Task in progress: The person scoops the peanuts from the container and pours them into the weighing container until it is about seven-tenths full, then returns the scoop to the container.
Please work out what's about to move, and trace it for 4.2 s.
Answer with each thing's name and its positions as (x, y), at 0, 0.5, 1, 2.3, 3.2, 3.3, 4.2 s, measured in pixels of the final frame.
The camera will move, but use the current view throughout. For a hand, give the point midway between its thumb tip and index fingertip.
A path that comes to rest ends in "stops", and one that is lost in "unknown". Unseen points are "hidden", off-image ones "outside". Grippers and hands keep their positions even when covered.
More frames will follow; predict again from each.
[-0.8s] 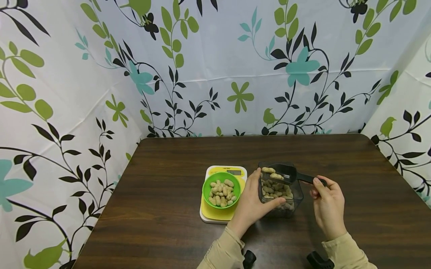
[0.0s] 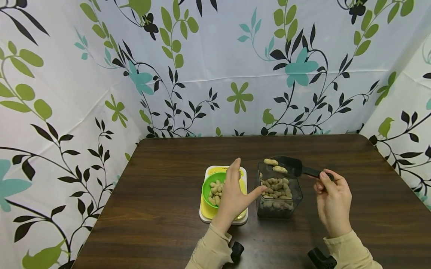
black plastic scoop: (298, 168) (278, 166) (261, 172) (254, 180) (293, 171) (294, 173) (277, 183)
small scoopful of peanuts: (275, 166) (255, 166) (239, 174) hidden hidden hidden hidden
left hand: (248, 171) (222, 171) (215, 181) (216, 188) (258, 179) (262, 180) (267, 184)
right hand: (318, 171) (298, 168) (280, 171) (267, 180) (310, 167) (311, 168) (292, 173)

